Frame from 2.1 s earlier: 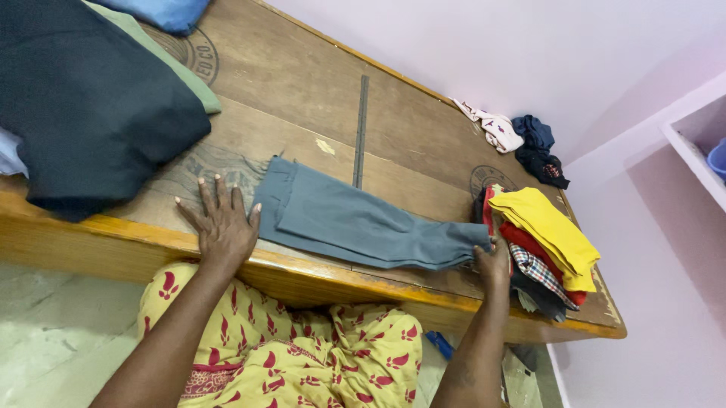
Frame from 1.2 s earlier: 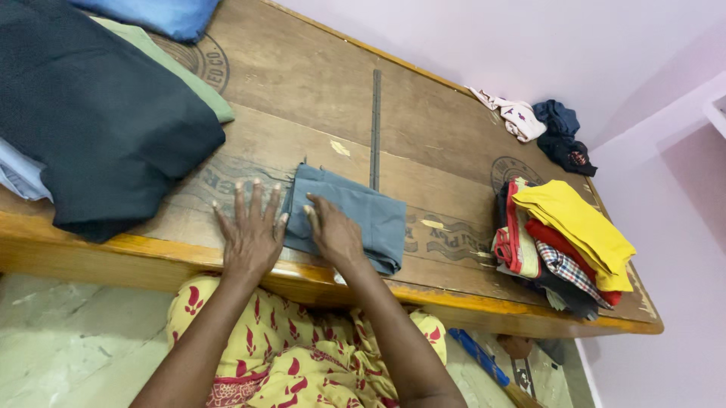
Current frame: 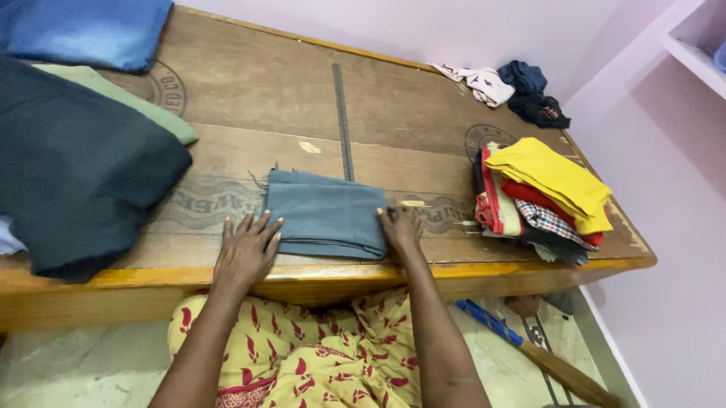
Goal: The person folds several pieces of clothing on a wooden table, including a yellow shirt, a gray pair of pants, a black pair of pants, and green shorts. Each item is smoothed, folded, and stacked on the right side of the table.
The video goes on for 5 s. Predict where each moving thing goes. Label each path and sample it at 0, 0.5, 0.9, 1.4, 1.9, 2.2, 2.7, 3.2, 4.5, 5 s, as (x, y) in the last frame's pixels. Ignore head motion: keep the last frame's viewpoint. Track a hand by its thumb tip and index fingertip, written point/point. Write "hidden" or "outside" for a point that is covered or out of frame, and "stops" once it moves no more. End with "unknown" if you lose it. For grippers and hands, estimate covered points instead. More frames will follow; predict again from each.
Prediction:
gray pants: (326, 214) (319, 216) (344, 202) (587, 97) (559, 177) stops
black pants: (82, 164) (82, 164) (82, 164) (82, 164) (82, 164) (82, 164) (82, 164) (39, 147) (333, 232) (329, 224)
left hand: (277, 238)/(278, 219) (273, 235)/(270, 215) (273, 230)/(264, 213) (271, 231)/(264, 217) (269, 233)/(258, 219) (262, 235)/(255, 225) (182, 222)/(135, 197) (94, 225)/(11, 249) (256, 223)/(248, 208) (250, 220)/(213, 199)
right hand: (378, 213)/(392, 208) (355, 214)/(356, 209) (374, 184)/(367, 179) (579, 109)/(582, 101) (427, 223)/(433, 213) (382, 228)/(386, 213) (385, 224)/(390, 209) (384, 227)/(389, 211) (407, 204)/(415, 192) (281, 258)/(294, 220)

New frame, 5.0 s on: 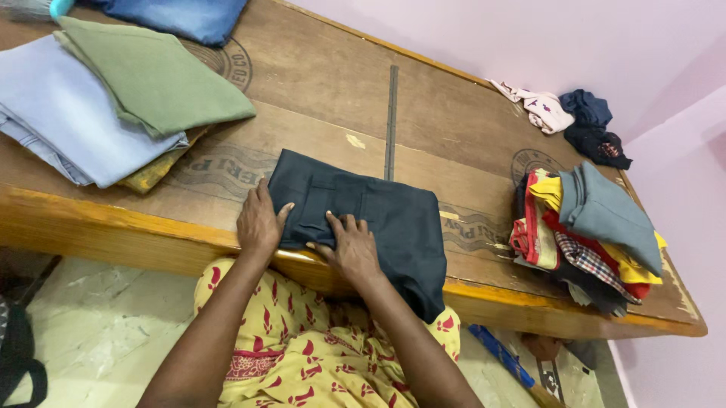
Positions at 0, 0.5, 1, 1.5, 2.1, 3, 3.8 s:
black pants: (363, 224) (340, 228) (336, 218) (330, 220) (320, 226) (330, 222) (334, 221)
left hand: (291, 206)/(261, 181) (274, 188)/(253, 174) (193, 206)/(160, 184) (371, 266)/(365, 229) (358, 294)/(359, 235) (321, 255)/(323, 212) (309, 217)/(303, 205)
right hand: (313, 248)/(332, 214) (385, 190)/(394, 187) (499, 234)/(510, 235) (376, 229)/(390, 206) (437, 210)/(450, 194) (446, 213)/(455, 200) (450, 215)/(459, 203)

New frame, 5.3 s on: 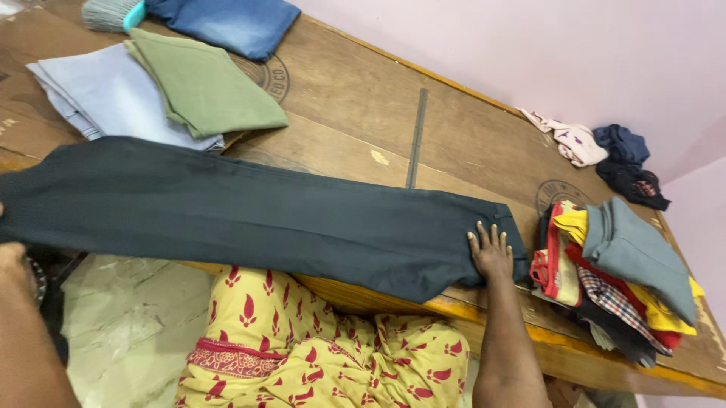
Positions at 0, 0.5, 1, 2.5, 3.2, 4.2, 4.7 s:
black pants: (272, 221) (289, 222) (313, 233) (300, 227) (280, 224) (316, 236) (310, 239)
left hand: (41, 208)/(30, 203) (315, 224)/(314, 200) (324, 220)/(314, 191) (309, 210)/(299, 182) (308, 210)/(297, 180) (72, 204)/(61, 208) (60, 216)/(50, 215)
right hand: (469, 235)/(481, 220) (362, 225)/(374, 203) (429, 209)/(440, 193) (398, 245)/(425, 231) (474, 250)/(486, 238) (481, 256)/(491, 246) (481, 258)/(491, 248)

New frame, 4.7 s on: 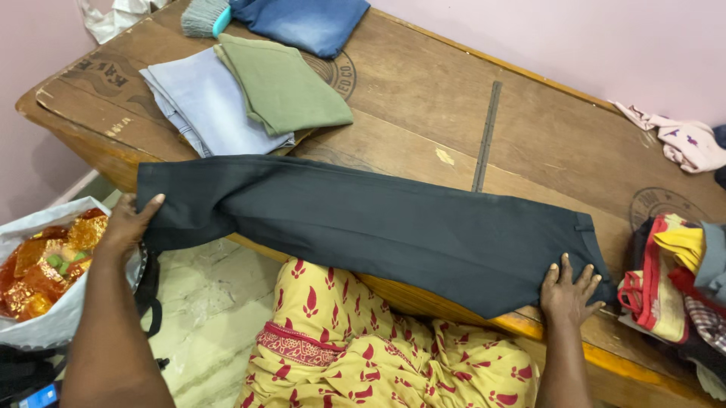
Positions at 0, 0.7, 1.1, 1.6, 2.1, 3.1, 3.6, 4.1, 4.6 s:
black pants: (369, 230) (418, 238) (436, 240) (427, 237) (424, 237) (428, 237) (426, 236) stops
left hand: (163, 195)/(155, 194) (382, 124)/(376, 67) (426, 187)/(423, 167) (405, 264)/(411, 255) (424, 280)/(422, 260) (476, 255)/(469, 252) (475, 269)/(472, 241) (468, 280)/(469, 249) (470, 280)/(471, 249)
right hand: (554, 266)/(568, 255) (547, 269)/(563, 257) (548, 269)/(565, 258) (546, 265)/(562, 254) (546, 263)/(560, 253) (551, 264)/(567, 253) (550, 263)/(567, 252) (548, 269)/(616, 278) (543, 270)/(608, 300)

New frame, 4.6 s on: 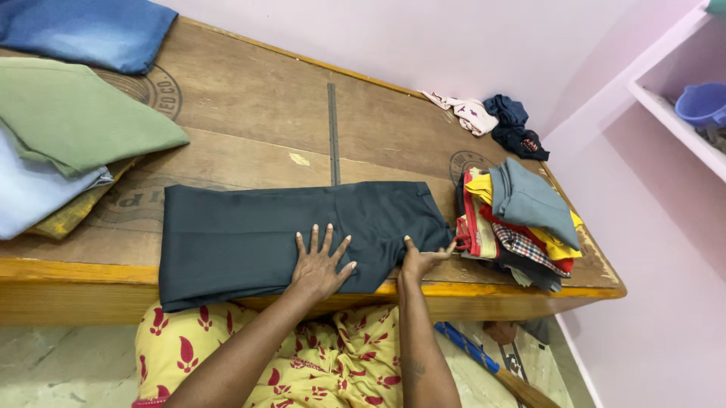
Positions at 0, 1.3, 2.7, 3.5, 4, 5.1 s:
black pants: (301, 238) (265, 236) (251, 235) stops
left hand: (354, 263)/(348, 236) (175, 212)/(159, 211) (219, 246)/(194, 218) (260, 220)/(242, 192) stops
right hand: (408, 235)/(456, 242) (266, 271)/(237, 252) (296, 252)/(303, 228) (267, 225)/(272, 199) (285, 192)/(292, 175) (316, 242)/(338, 220)

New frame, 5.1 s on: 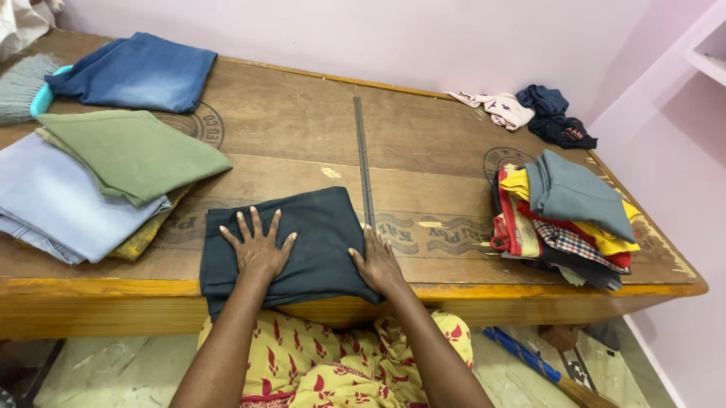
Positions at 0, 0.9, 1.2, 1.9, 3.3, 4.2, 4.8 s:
black pants: (289, 249) (299, 249) (296, 253) (490, 108) (566, 188) stops
left hand: (293, 235)/(276, 210) (293, 236)/(276, 212) (294, 240)/(278, 217) (297, 256)/(286, 237) (295, 257)/(285, 238) (247, 227)/(237, 206) (178, 170)/(169, 152)
right hand: (350, 250)/(370, 227) (342, 259)/(350, 238) (345, 263)/(349, 240) (513, 82)/(519, 78) (570, 219)/(582, 208) (380, 233)/(386, 217) (383, 237)/(388, 220)

